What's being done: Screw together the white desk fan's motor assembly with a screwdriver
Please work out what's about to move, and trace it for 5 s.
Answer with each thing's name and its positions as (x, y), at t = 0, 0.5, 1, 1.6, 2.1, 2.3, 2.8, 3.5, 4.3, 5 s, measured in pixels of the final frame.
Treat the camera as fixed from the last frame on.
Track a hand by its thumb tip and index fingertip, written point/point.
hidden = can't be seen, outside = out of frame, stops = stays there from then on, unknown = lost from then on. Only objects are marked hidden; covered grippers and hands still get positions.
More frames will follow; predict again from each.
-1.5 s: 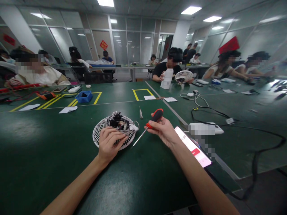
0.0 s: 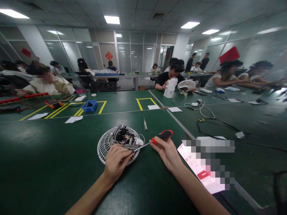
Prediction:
white fan grille with motor assembly: (120, 143) (120, 142) (120, 142) (121, 142) (120, 141) (119, 141) (119, 143) (119, 146) (120, 148) (120, 150)
red and black screwdriver: (156, 140) (155, 142) (161, 139) (157, 138) (157, 135) stops
left hand: (132, 153)/(132, 154) (132, 153)/(132, 152) (126, 147)/(115, 133) (123, 145)/(112, 131) (122, 147)/(116, 133) (122, 147)/(117, 133) (122, 142)/(115, 130) (128, 135)/(119, 125) (128, 137)/(119, 128) (129, 138)/(119, 128)
right hand: (154, 137)/(160, 136) (154, 136)/(158, 139) (162, 134)/(165, 137) (156, 132)/(160, 135) (156, 131)/(161, 135) (156, 130)/(162, 134) (158, 129)/(160, 134) (157, 132)/(160, 135) (160, 133)/(161, 135) (160, 132)/(165, 135)

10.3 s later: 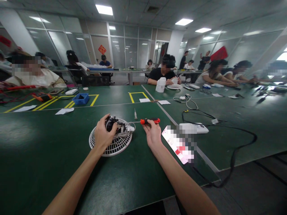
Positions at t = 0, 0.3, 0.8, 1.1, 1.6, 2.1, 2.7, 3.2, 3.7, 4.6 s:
left hand: (115, 123)/(109, 115) (116, 123)/(109, 114) (116, 123)/(109, 115) (116, 123)/(109, 115) (116, 123)/(110, 115) (116, 123)/(110, 115) (119, 123)/(110, 116) (119, 123)/(110, 116) stops
right hand: (147, 119)/(151, 121) (147, 118)/(151, 121) (145, 117)/(151, 121) (145, 120)/(150, 121) (145, 118)/(149, 122) (145, 117)/(150, 120) (144, 117)/(149, 120) (144, 118)/(148, 119) (144, 116)/(147, 119) (142, 119)/(146, 119)

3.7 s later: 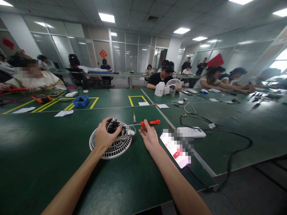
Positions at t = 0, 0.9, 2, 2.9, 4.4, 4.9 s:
left hand: (120, 126)/(112, 119) (120, 128)/(111, 118) (122, 128)/(122, 123) (121, 127)/(122, 124) (120, 127)/(121, 123) (120, 128)/(117, 115)

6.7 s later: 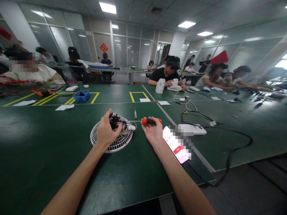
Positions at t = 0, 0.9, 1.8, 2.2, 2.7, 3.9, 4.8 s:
red and black screwdriver: (145, 121) (146, 119) (145, 121) (145, 121) (146, 121) (145, 123) (146, 130)
right hand: (150, 117)/(151, 118) (147, 116)/(152, 118) (147, 117)/(151, 120) (146, 120)/(151, 120) (147, 122)/(153, 119) (148, 115)/(152, 122) (142, 124)/(145, 124)

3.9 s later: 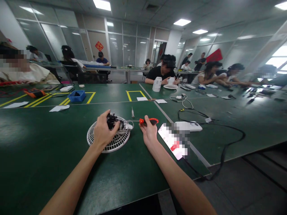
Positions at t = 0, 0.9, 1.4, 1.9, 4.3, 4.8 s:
red and black screwdriver: (143, 121) (144, 128) (145, 130) stops
left hand: (118, 122)/(110, 110) (116, 122)/(109, 110) (116, 122)/(104, 109) (112, 123)/(100, 108) unknown
right hand: (145, 114)/(149, 120) (139, 123)/(142, 123) (141, 126)/(143, 120) stops

